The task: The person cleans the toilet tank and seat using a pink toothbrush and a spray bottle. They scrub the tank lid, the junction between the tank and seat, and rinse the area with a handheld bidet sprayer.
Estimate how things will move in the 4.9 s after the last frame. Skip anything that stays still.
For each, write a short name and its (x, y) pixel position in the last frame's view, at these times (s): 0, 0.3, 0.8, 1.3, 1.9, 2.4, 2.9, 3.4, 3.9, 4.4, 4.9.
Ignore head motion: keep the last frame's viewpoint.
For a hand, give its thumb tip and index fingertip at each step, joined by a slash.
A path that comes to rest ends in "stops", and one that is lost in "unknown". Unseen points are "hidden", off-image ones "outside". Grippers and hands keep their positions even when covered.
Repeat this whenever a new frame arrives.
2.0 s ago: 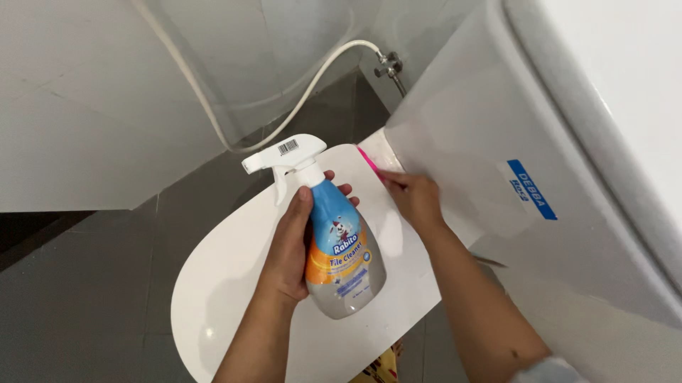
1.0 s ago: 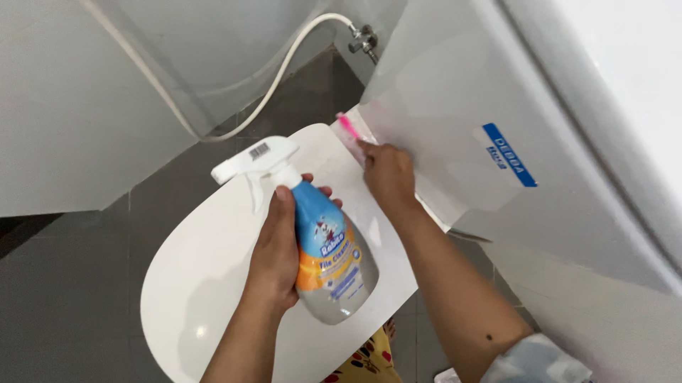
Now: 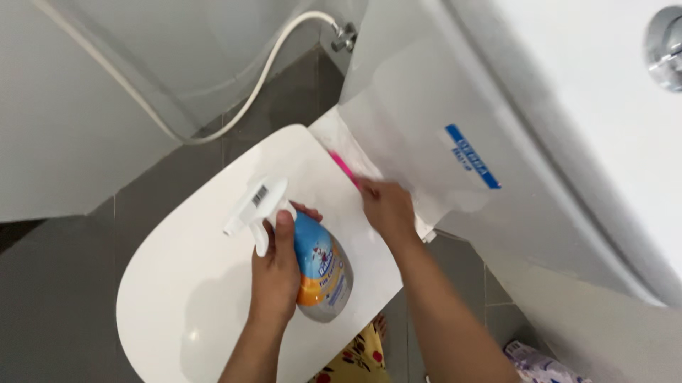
blue and orange spray bottle: (309, 253) (325, 245) (318, 243) (306, 241) (295, 236) (269, 226) (255, 227) (271, 235) stops
pink toothbrush: (347, 171) (359, 173) (358, 178) (359, 180) (347, 151) (357, 149) (364, 176) (394, 203) (391, 200) (397, 203) (387, 204)
left hand: (281, 211)/(305, 214) (297, 203)/(323, 209) (309, 213)/(322, 210) (311, 217)/(314, 203) (311, 226)/(300, 205) (283, 221)/(268, 191) (270, 237)/(242, 203) (324, 312)/(305, 275) (349, 303)/(345, 275) (370, 334)/(372, 313) (382, 343)/(388, 318)
right hand: (366, 191)/(361, 182) (375, 188)/(369, 179) (378, 198)/(370, 187) (383, 197)/(374, 185) (372, 178)/(362, 164) (380, 185)/(369, 167) (388, 195)/(381, 185) (409, 223)/(403, 209) (410, 225)/(402, 209) (412, 223)/(402, 210) (401, 220)/(389, 206)

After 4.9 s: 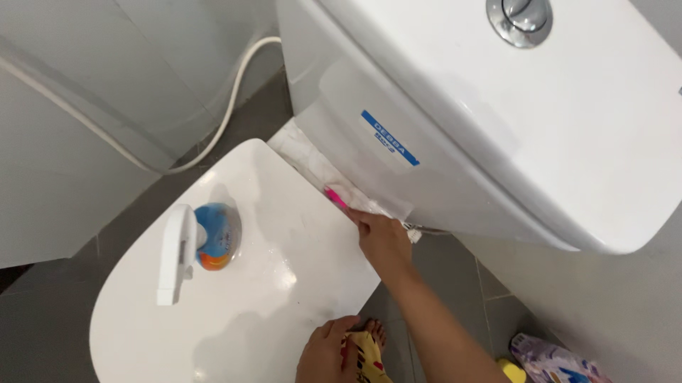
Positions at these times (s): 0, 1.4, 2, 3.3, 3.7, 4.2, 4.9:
pink toothbrush: (340, 203) (367, 210) (393, 229) (371, 248) (373, 262) (368, 242) (354, 235)
left hand: (349, 343)/(355, 318) (341, 337)/(350, 313) (336, 317)/(336, 289) (341, 320)/(343, 296) (342, 314)/(343, 293) (345, 304)/(345, 284) (355, 299)/(356, 278)
right hand: (355, 217)/(342, 205) (385, 247)/(374, 218) (408, 259)/(397, 237) (391, 261)/(382, 250) (394, 275)/(382, 262) (386, 257)/(378, 246) (373, 250)/(366, 239)

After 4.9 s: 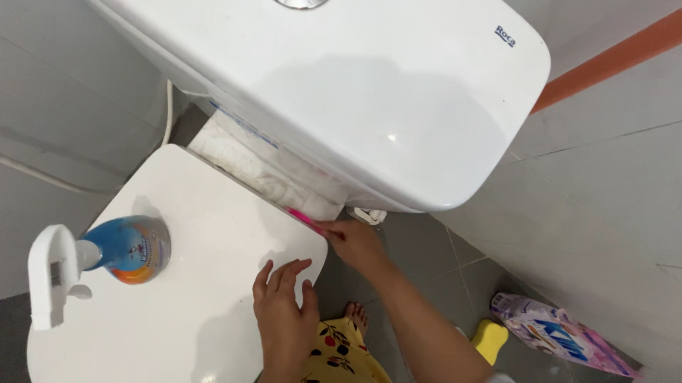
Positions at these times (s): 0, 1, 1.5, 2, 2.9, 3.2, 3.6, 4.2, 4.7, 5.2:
pink toothbrush: (308, 222) (322, 217) (329, 201) (348, 203) (356, 200) (366, 206) (303, 175) (263, 148) (229, 148) (243, 172)
left hand: (306, 284)/(305, 264) (284, 257)/(273, 230) (282, 261)/(275, 236) (284, 264)/(279, 239) (283, 259)/(279, 236) (274, 267)/(270, 239) (260, 254)/(256, 229) (254, 253)/(250, 229) (256, 249)/(252, 226) (252, 239)/(254, 219)
right hand: (328, 234)/(321, 224) (340, 230)/(328, 217) (356, 226)/(340, 211) (372, 229)/(361, 217) (384, 224)/(370, 209) (390, 233)/(375, 215) (332, 208)/(317, 185) (283, 177)/(268, 155) (249, 159)/(240, 148) (256, 176)/(249, 170)

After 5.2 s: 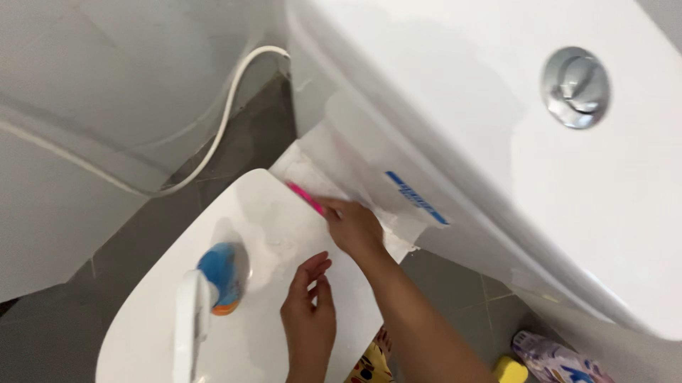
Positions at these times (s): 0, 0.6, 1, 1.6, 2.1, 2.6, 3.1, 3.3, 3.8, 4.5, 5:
pink toothbrush: (309, 200) (326, 211) (329, 214) (342, 230) (373, 255) (387, 273) (387, 259) (388, 243) (391, 268) (404, 303) (399, 274)
left hand: (322, 279)/(324, 257) (323, 274)/(327, 289) (321, 290)/(324, 282) (335, 290)/(330, 278) (346, 281)/(343, 269) (345, 286)/(342, 275) (352, 293)/(351, 280) (350, 295)/(348, 282) (362, 290)/(359, 276) (371, 296)/(371, 283) (370, 348)/(370, 333)
right hand: (323, 207)/(314, 198) (342, 223)/(330, 212) (349, 228)/(334, 215) (367, 249)/(352, 237) (399, 275)/(385, 259) (406, 289)/(394, 270) (411, 281)/(398, 261) (411, 272)/(398, 252) (412, 290)/(402, 270) (415, 306)/(411, 286) (406, 302)/(405, 288)

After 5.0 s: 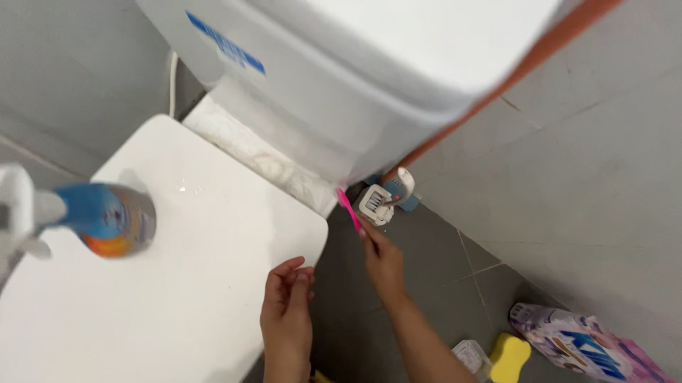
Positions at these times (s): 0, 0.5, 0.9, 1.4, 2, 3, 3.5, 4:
pink toothbrush: (351, 212) (332, 205) (315, 221) (326, 206) (350, 193) (342, 196) (333, 184) (327, 167)
left hand: (301, 272)/(304, 260) (319, 285)/(317, 273) (334, 256)/(334, 243) (336, 258)/(336, 246) (356, 264)/(357, 252) (314, 266)/(316, 246) (280, 263)/(284, 244) (283, 235)/(287, 216)
right hand: (360, 239)/(360, 226) (344, 228)/(340, 236) (331, 231)/(333, 236) (338, 227)/(342, 235) (364, 202)/(376, 207) (349, 210)/(349, 219) (346, 195)/(362, 208) (344, 178)/(361, 188)

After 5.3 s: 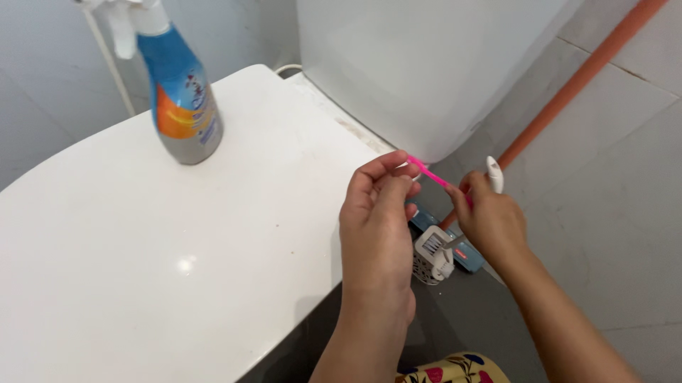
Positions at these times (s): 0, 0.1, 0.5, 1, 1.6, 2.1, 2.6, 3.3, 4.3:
pink toothbrush: (435, 178) (427, 176) (398, 158) (336, 109) (289, 72) (265, 83) (277, 132) (282, 122) (256, 120)
left hand: (398, 175)/(407, 158) (393, 178)/(401, 161) (309, 167)/(310, 148) (275, 147)/(279, 131) (259, 165)/(244, 151) (225, 229)/(224, 213) (60, 206)/(63, 204) (160, 98)/(173, 102) (166, 168)/(182, 161)
right hand: (446, 187)/(460, 191) (444, 190)/(446, 184) (420, 170)/(411, 167) (352, 116)/(348, 115) (290, 74)/(297, 76) (277, 85)/(276, 89) (299, 138)/(298, 143) (299, 122)/(302, 121) (264, 116)/(270, 126)

